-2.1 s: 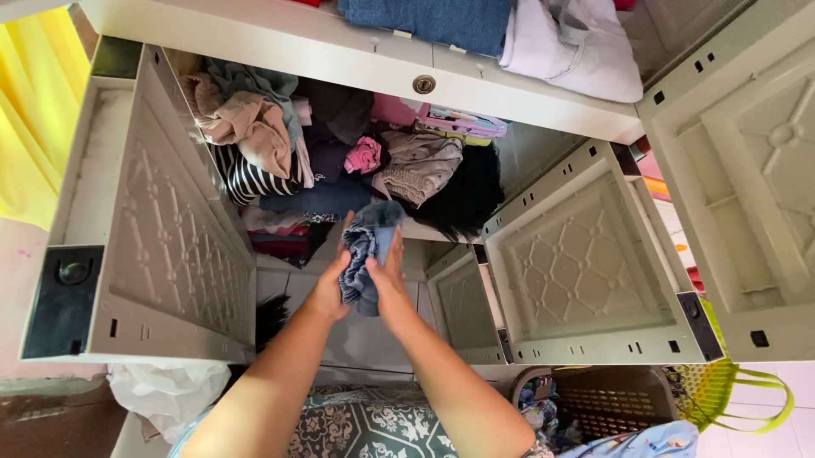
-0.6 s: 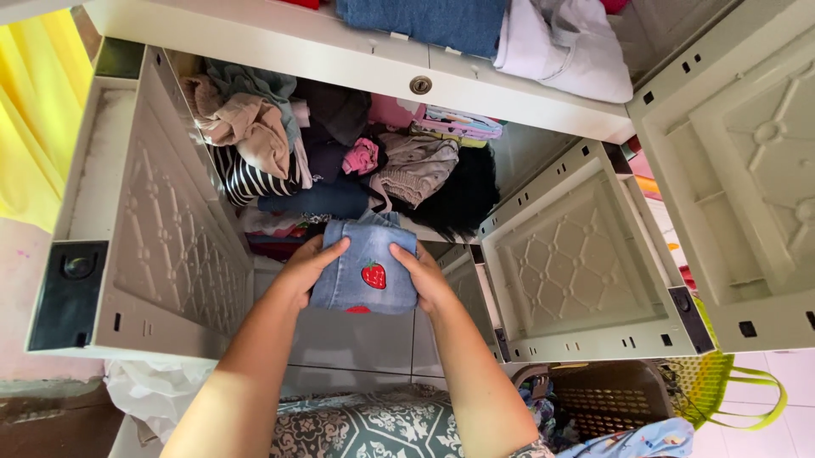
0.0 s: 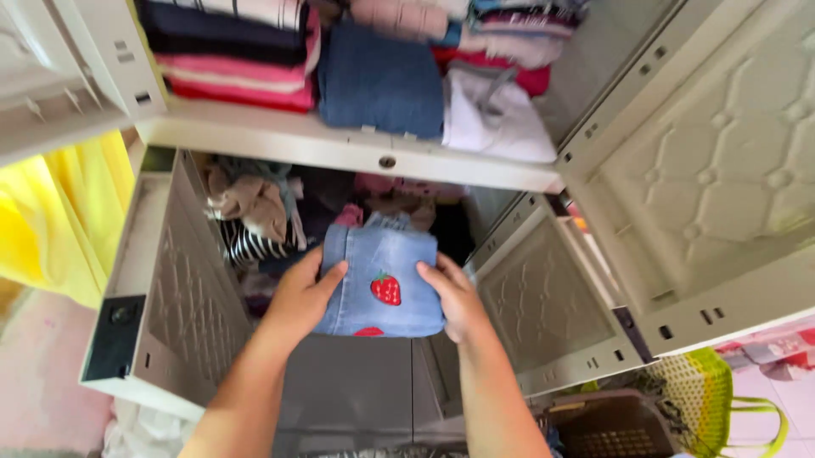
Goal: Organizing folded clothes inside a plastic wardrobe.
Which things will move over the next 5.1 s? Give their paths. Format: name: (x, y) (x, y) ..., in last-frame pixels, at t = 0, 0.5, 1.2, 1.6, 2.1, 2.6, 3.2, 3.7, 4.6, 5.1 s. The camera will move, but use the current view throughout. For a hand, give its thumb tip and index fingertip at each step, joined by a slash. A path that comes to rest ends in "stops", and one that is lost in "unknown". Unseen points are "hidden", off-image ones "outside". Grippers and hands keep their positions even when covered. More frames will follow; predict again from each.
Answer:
folded jeans with strawberry patch: (379, 282) (436, 19) (429, 78) (422, 75) (413, 113) stops
pale pink patterned shorts: (401, 207) (401, 207) (401, 207) (401, 207) (401, 207) (401, 207) (401, 207) (408, 223) (419, 221) (389, 286)
left hand: (344, 264)/(347, 250) outside (427, 10)/(411, 15) (406, 27)/(396, 32) (426, 35)/(428, 8) (343, 238)/(361, 229) (340, 266)/(353, 262) (347, 267)/(364, 265) (374, 280)/(364, 258) (379, 311)/(382, 277)
right hand: (420, 266)/(411, 253) outside/(459, 12) (429, 20)/outside (420, 47)/(409, 32) (444, 70)/(434, 43) (407, 237)/(399, 222) (404, 261)/(401, 253) (410, 259)/(418, 239) (439, 240)/(450, 215) (411, 273)/(409, 247)

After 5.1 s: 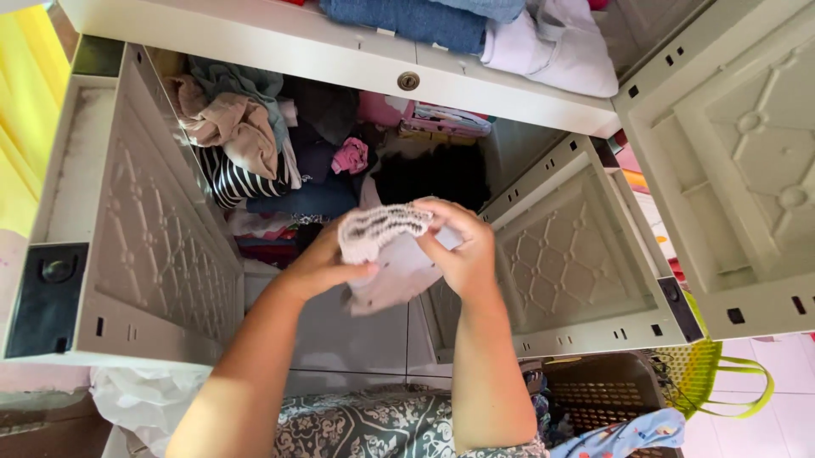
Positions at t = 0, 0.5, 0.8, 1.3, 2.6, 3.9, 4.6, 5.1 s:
pale pink patterned shorts: (392, 254) (367, 220) (399, 237) (385, 258) (326, 215) (362, 233) (376, 215) (373, 240)
left hand: (374, 274)/(380, 234) (354, 219)/(370, 211) (371, 224)/(372, 201) (345, 246)/(358, 227) (294, 218)/(319, 205) (330, 238)/(338, 213) (338, 211)/(338, 206) (326, 232)/(335, 215)
right hand: (416, 234)/(418, 203) (354, 261)/(378, 199) (401, 219)/(403, 193) (408, 220)/(391, 215) (372, 244)/(371, 231) (397, 218)/(382, 214) (413, 217)/(410, 212) (408, 240)/(396, 209)

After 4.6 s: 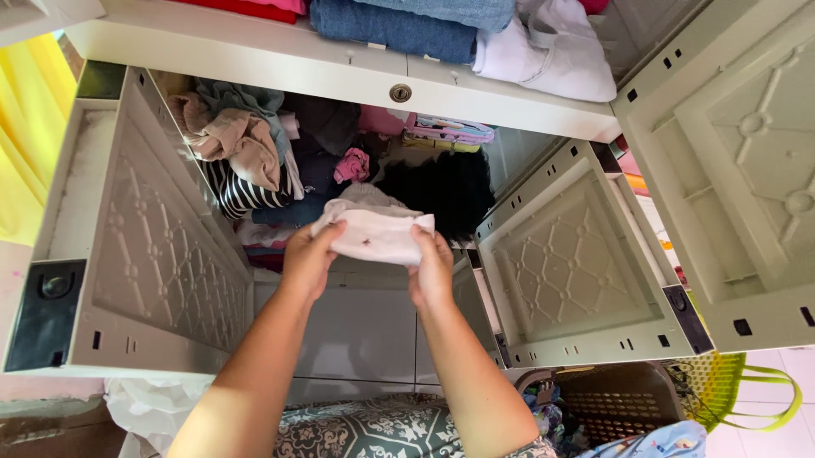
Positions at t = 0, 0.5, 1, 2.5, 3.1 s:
pale pink patterned shorts: (372, 229) (368, 252) (380, 227) (363, 233) (387, 219)
left hand: (345, 226)/(346, 221) (333, 246)/(343, 230) (340, 243)/(313, 217) (329, 220)/(324, 228) (326, 212)/(323, 202)
right hand: (418, 231)/(416, 225) (413, 253)/(402, 223) (405, 243)/(414, 205) (393, 238)/(390, 235) (439, 232)/(436, 205)

